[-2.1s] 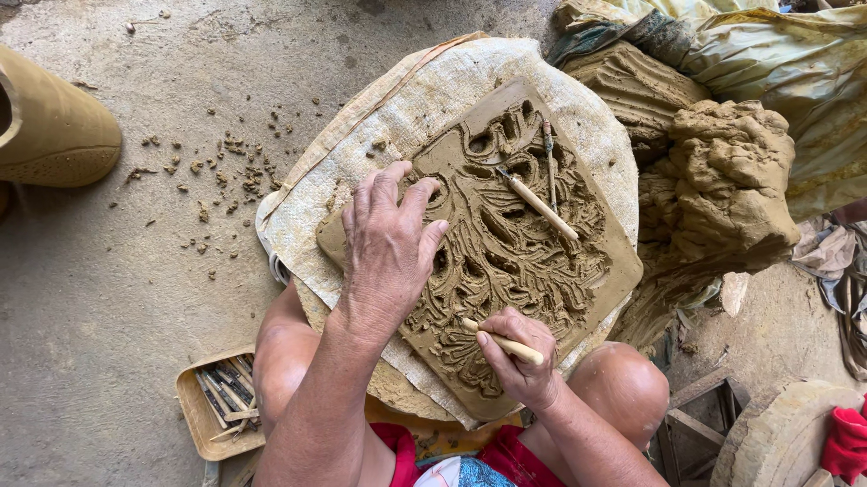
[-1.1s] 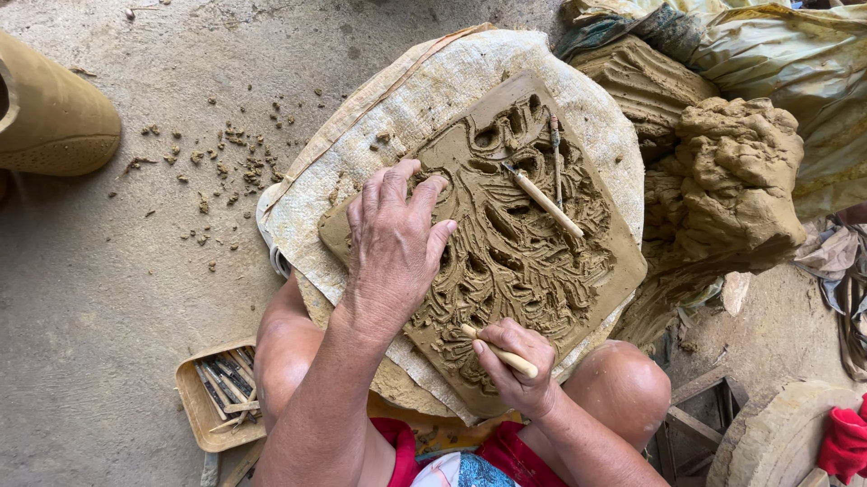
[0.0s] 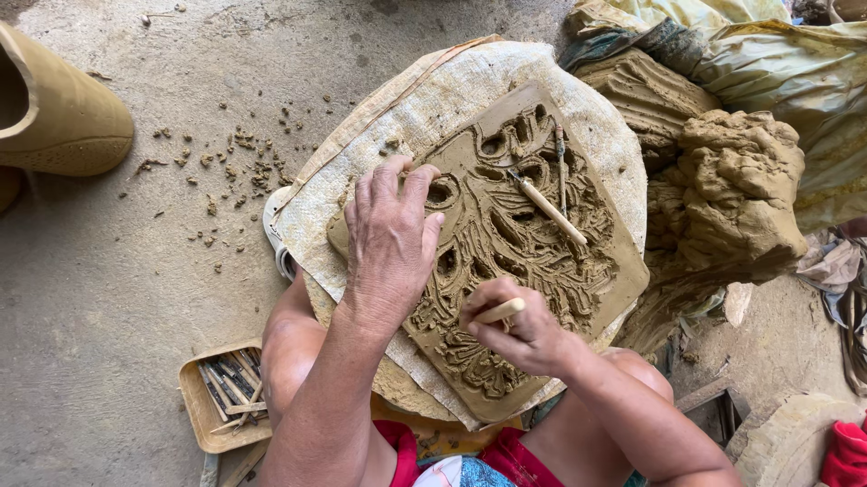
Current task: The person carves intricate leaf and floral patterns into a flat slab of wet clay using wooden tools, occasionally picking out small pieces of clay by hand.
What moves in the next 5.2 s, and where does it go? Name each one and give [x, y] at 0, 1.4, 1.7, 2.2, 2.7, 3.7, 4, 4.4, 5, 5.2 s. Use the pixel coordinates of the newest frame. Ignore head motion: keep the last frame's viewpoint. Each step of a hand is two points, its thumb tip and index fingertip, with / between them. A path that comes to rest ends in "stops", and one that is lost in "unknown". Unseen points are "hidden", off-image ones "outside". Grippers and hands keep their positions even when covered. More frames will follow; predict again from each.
wooden-handled carving tool: [499, 313] [483, 312] [484, 314] [585, 278] [515, 315] [482, 317] [482, 319] [482, 310] [483, 314] [520, 324]
left hand: [439, 220]/[431, 177] [458, 232]/[443, 186] [459, 235]/[445, 189] [503, 268]/[497, 251] [425, 200]/[414, 196] [453, 219]/[437, 182] [452, 221]/[437, 181] [455, 222]/[437, 183] stops
right hand: [473, 323]/[478, 312] [459, 322]/[469, 313] [460, 320]/[476, 319] [569, 280]/[572, 263] [489, 309]/[498, 317] [455, 326]/[469, 317] [454, 326]/[471, 317] [457, 320]/[468, 310] [465, 320]/[471, 312] [485, 318]/[493, 321]

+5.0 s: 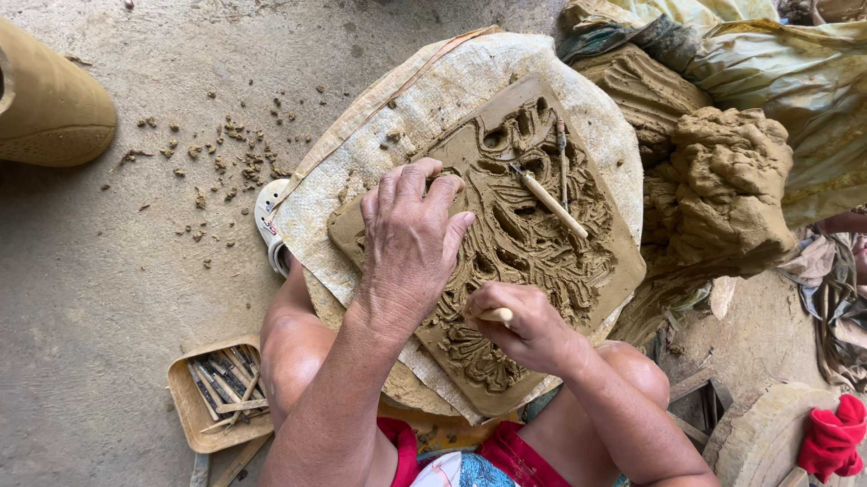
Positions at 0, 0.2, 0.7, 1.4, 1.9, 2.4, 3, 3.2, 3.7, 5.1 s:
wooden-handled carving tool: [494, 315] [532, 326] [520, 353] [499, 350] [505, 345] [567, 329] [505, 358] [498, 355] [510, 349] [513, 358]
left hand: [473, 222]/[457, 182] [473, 226]/[457, 185] [472, 228]/[458, 187] [472, 228]/[460, 187] [472, 231]/[461, 190] [511, 281]/[502, 250] [448, 222]/[438, 178] [460, 230]/[452, 183] [465, 234]/[455, 185] [455, 206]/[434, 208]
right hand: [476, 321]/[483, 313] [496, 319]/[504, 322] [494, 332]/[510, 336] [479, 331]/[491, 333] [483, 332]/[493, 334] [551, 330]/[554, 315] [483, 340]/[490, 341] [475, 335]/[483, 336] [484, 332]/[490, 332] [490, 347]/[499, 345]

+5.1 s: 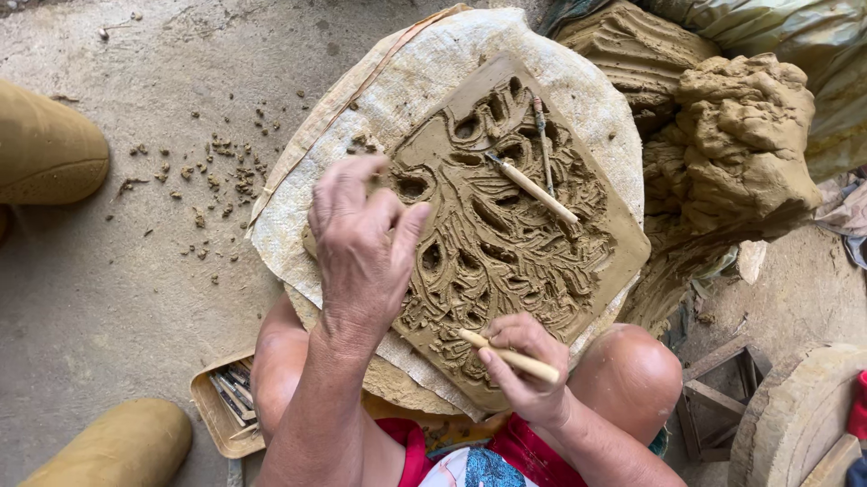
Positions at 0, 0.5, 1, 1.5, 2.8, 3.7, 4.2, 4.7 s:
wooden-handled carving tool: [511, 357] [488, 368] [481, 364] [495, 364] [572, 312] [556, 323] [517, 358] [591, 285]
carved clay slab: [478, 234] [478, 234] [478, 234] [478, 234] [484, 243] [476, 250] [482, 261] [482, 261]
round turntable covered with white sacking: [447, 214] [447, 214] [447, 214] [447, 214] [453, 222] [458, 229] [464, 238] [464, 238]
left hand: [428, 211]/[405, 215] [438, 220]/[419, 179] [445, 226]/[429, 185] [447, 227]/[431, 188] [361, 207]/[297, 158] [336, 198]/[277, 152] [370, 197]/[335, 158] [514, 279]/[521, 264]
right hand: [487, 347]/[496, 345] [457, 352]/[471, 349] [451, 352]/[464, 347] [470, 345]/[482, 348] [543, 307]/[555, 300] [534, 320]/[534, 315] [488, 342]/[494, 337] [573, 294]/[567, 269]

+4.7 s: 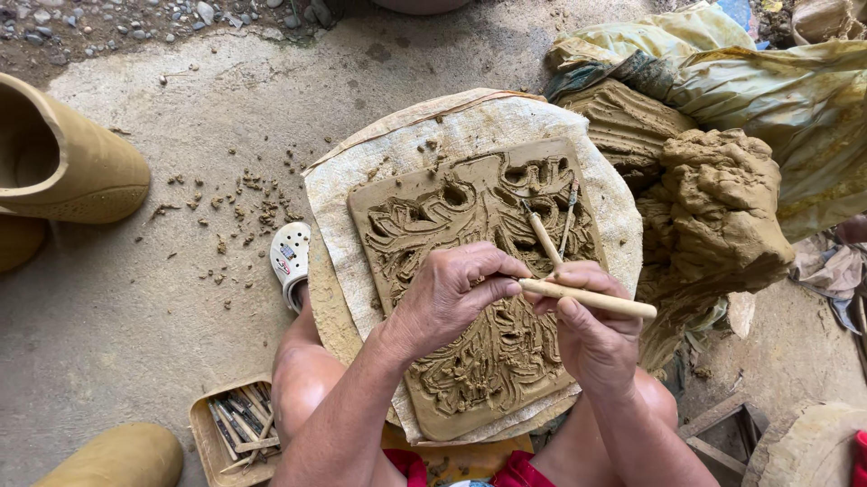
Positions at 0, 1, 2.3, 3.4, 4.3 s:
wooden-handled carving tool: [585, 298] [527, 313] [488, 297] [483, 301] [478, 300]
left hand: [517, 292]/[524, 280] [346, 212]/[367, 225] [402, 218]/[373, 178] [418, 222]/[391, 180] [427, 223]/[398, 182]
right hand: [569, 306]/[564, 283] [497, 311]/[501, 303] [457, 292]/[469, 289] [451, 298]/[464, 298] [445, 296]/[458, 297]

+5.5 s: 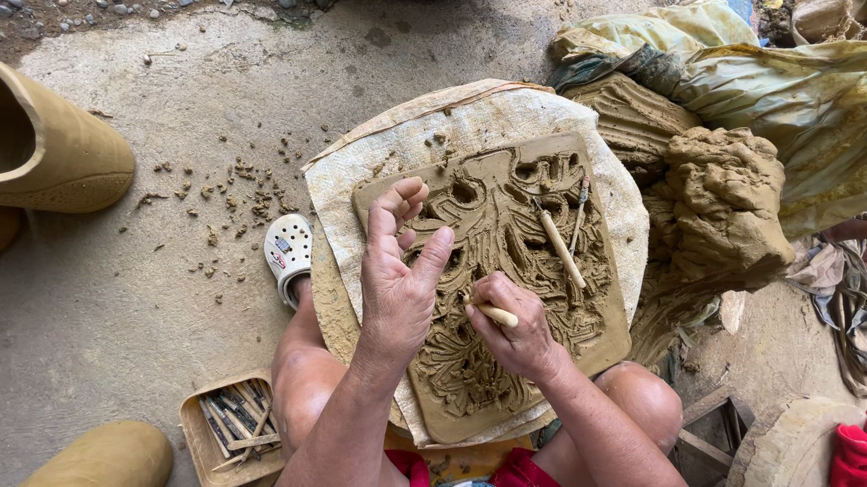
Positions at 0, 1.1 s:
wooden-handled carving tool: [493, 313] [562, 300]
left hand: [451, 232]/[420, 186] [501, 273]/[497, 245]
right hand: [468, 304]/[480, 303] [530, 298]/[537, 289]

